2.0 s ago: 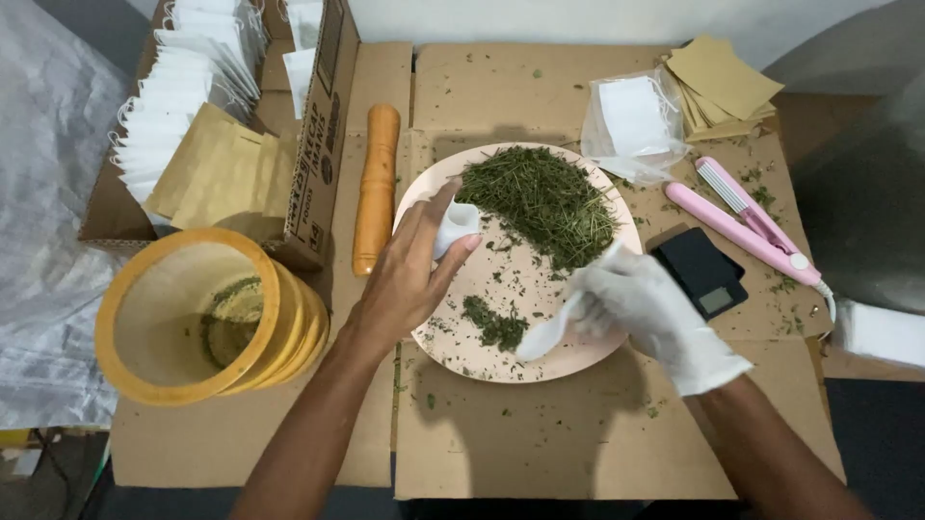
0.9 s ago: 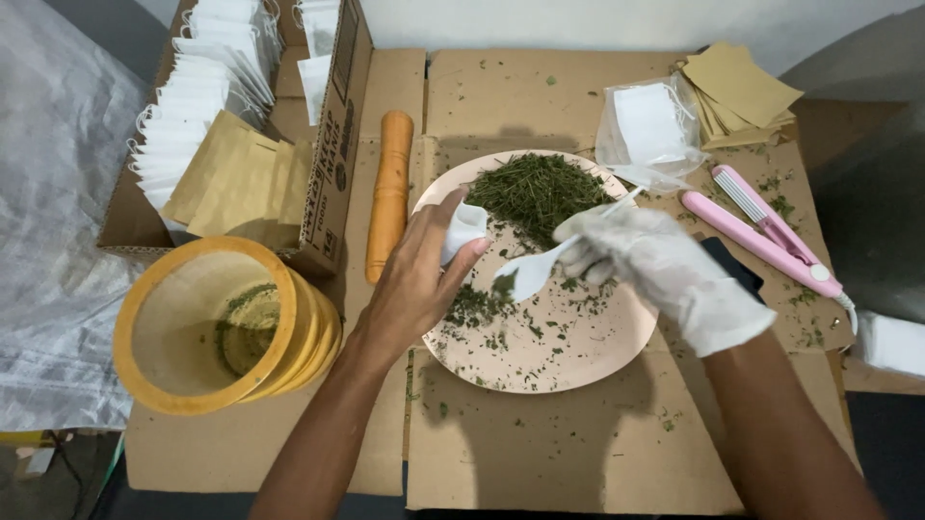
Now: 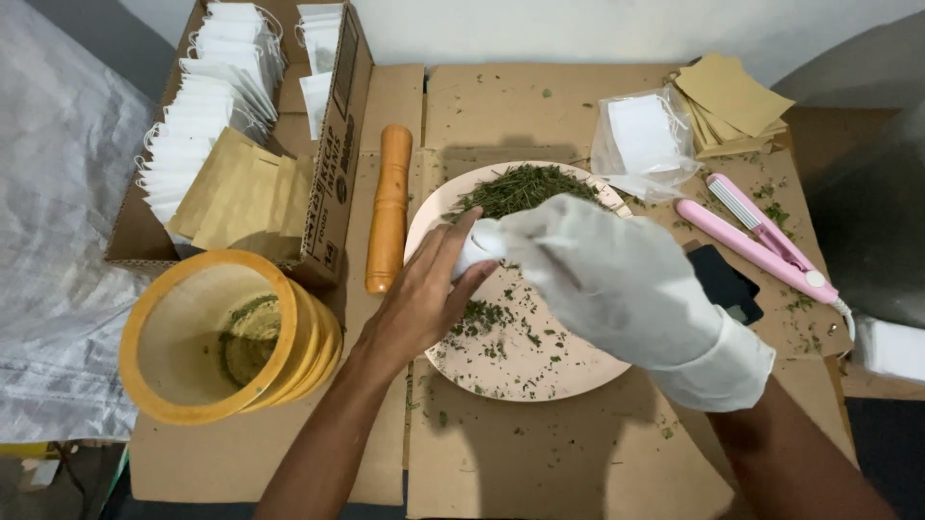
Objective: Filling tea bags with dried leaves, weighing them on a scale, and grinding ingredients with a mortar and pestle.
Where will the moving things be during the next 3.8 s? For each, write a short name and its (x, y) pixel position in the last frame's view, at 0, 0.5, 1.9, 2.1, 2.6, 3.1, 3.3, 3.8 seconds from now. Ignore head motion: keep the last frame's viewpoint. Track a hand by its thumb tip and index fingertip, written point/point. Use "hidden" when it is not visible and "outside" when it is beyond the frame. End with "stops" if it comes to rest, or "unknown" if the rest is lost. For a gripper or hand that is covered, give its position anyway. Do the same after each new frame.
white plastic spoon: (499, 234) (493, 276) (546, 266) (550, 278) (532, 299) (524, 269) (566, 244) (537, 205)
white tea bag: (478, 247) (446, 238) (461, 240) (459, 237) (464, 239) (458, 238) (462, 240) (477, 247)
left hand: (487, 264)/(476, 208) (464, 245)/(447, 194) (483, 248)/(463, 193) (475, 249)/(457, 192) (480, 249)/(462, 193) (474, 253)/(455, 206) (481, 256)/(461, 201) (492, 265)/(476, 208)
right hand: (500, 236)/(525, 269) (484, 257)/(490, 273) (563, 264)/(553, 269) (562, 265)/(555, 272) (535, 271)/(529, 286) (529, 241)/(521, 257) (586, 218)/(577, 230) (549, 193)/(537, 201)

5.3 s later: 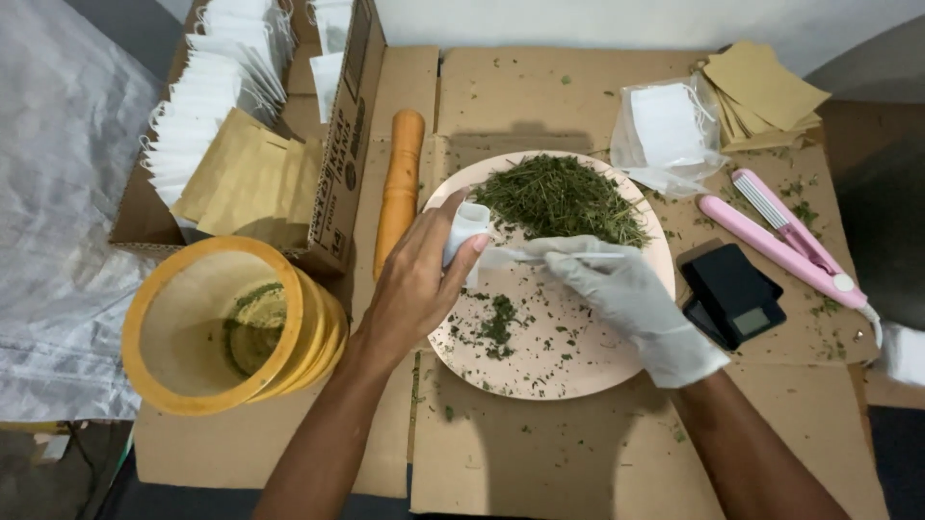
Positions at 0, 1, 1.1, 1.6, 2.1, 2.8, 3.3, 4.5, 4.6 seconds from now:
white plastic spoon: (528, 257) (599, 278) (586, 302) (566, 281) (554, 300) (608, 224) (550, 218) (534, 314) (537, 318)
right hand: (538, 254)/(526, 257) (603, 247)/(598, 261) (586, 270)/(582, 289) (577, 250)/(567, 268) (562, 286)/(560, 301) (631, 202)/(611, 209) (569, 233)/(554, 208) (546, 297)/(533, 306) (546, 304)/(535, 314)

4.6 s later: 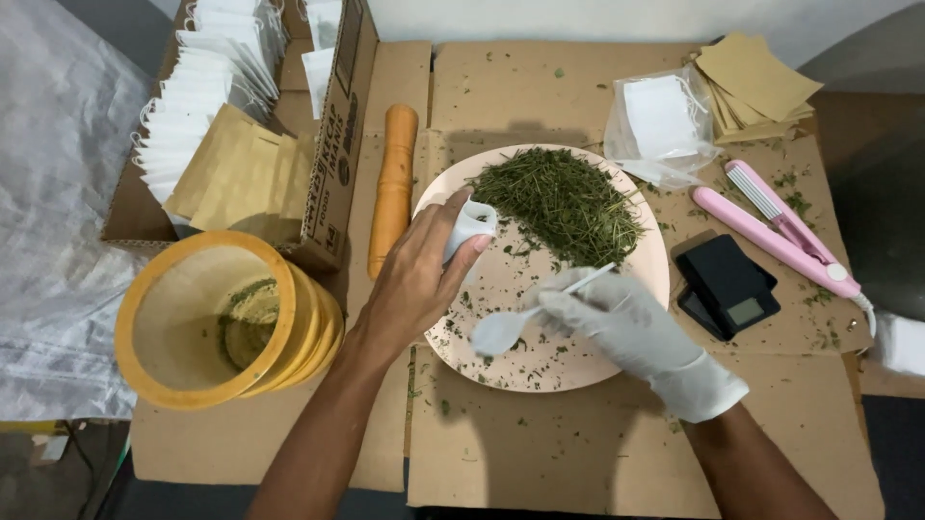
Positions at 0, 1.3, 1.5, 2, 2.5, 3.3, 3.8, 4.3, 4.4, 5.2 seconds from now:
white plastic spoon: (533, 312) (567, 302) (580, 316) (567, 280) (561, 211) (561, 315) (616, 303) (568, 290) (603, 271) (564, 312)
right hand: (542, 298)/(531, 308) (594, 306)/(578, 289) (595, 327)/(589, 314) (581, 257)/(569, 271) (582, 220)/(569, 200) (574, 306)/(565, 295) (629, 276)/(626, 283) (575, 256)/(563, 269) (609, 247)/(594, 256) (574, 285)/(567, 310)

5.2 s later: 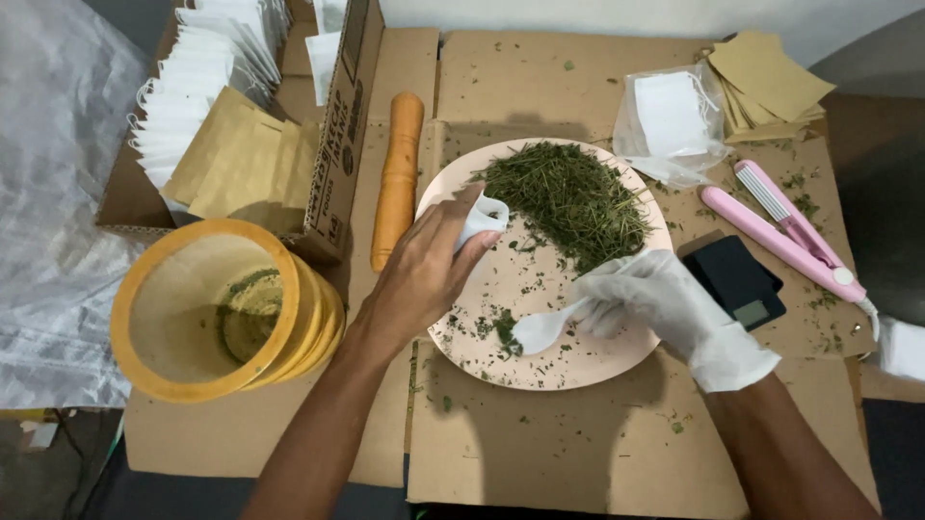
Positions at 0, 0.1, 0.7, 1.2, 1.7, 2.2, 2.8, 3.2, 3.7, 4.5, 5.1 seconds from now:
white plastic spoon: (568, 311) (563, 309) (526, 280) (605, 215) (580, 202) (524, 269) (534, 261) (537, 278) (532, 297) (554, 293) (571, 292)
left hand: (498, 238)/(485, 183) (498, 239)/(485, 183) (491, 236)/(484, 191) (487, 232)/(473, 181) (478, 229)/(470, 179) (481, 220)/(469, 173) (487, 222)/(475, 175) stops
right hand: (579, 283)/(571, 308) (567, 285)/(562, 307) (520, 275)/(521, 282) (631, 200)/(612, 205) (591, 217)/(581, 204) (542, 267)/(529, 260) (544, 257)/(536, 244) (552, 271)/(544, 257) (545, 319)/(533, 288) (555, 299)/(552, 271) (567, 275)/(564, 280)

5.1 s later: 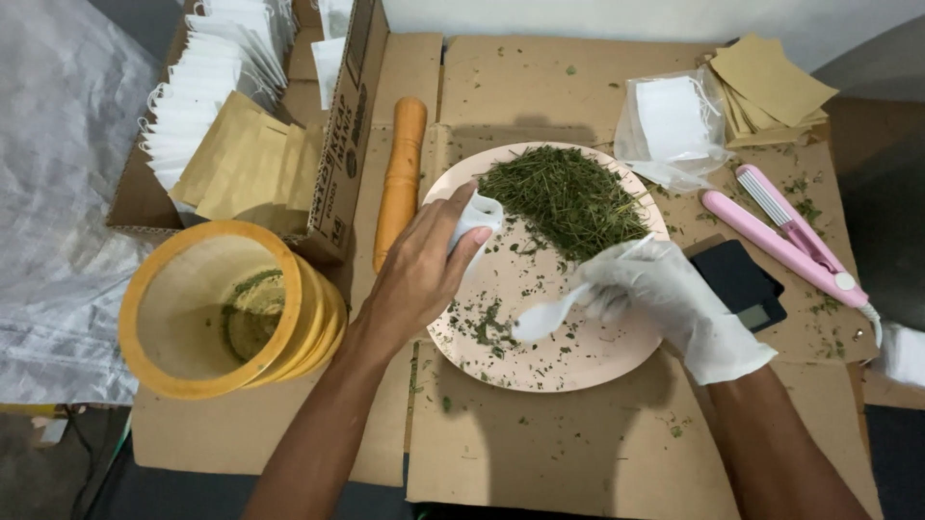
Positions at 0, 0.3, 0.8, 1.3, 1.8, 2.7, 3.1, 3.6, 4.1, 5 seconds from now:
white plastic spoon: (571, 298) (537, 305) (549, 297) (523, 298) (610, 217) (536, 288) (560, 253) (546, 295) (540, 298) (540, 283)
right hand: (568, 280)/(565, 285) (533, 293)/(531, 294) (560, 296)/(544, 293) (527, 287)/(524, 289) (633, 214)/(616, 199) (540, 289)/(535, 276) (566, 270)/(549, 253) (562, 300)/(553, 281) (575, 316)/(551, 292) (548, 293)/(545, 268)

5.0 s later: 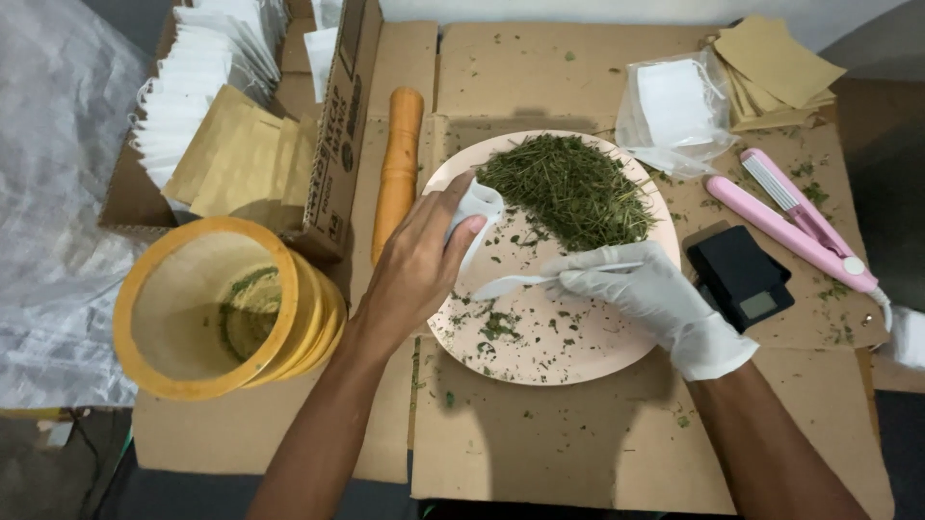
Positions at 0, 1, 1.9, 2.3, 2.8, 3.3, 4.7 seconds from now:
white plastic spoon: (542, 279) (564, 306) (553, 212) (581, 285) hidden hidden hidden
white tea bag: (478, 212) (477, 213) (474, 224) (470, 214) (479, 244) (525, 241) (525, 239)
left hand: (483, 223)/(475, 175) (480, 223)/(472, 177) (479, 233)/(472, 180) (476, 218)/(463, 180) (482, 230)/(468, 217) (497, 242)/(499, 233) (504, 246)/(494, 252)
right hand: (551, 289)/(548, 263) (569, 302)/(564, 289) (574, 227)/(571, 201) (568, 302)/(574, 275) (524, 279)/(519, 248) (507, 259)/(513, 237) (504, 276)/(513, 249)

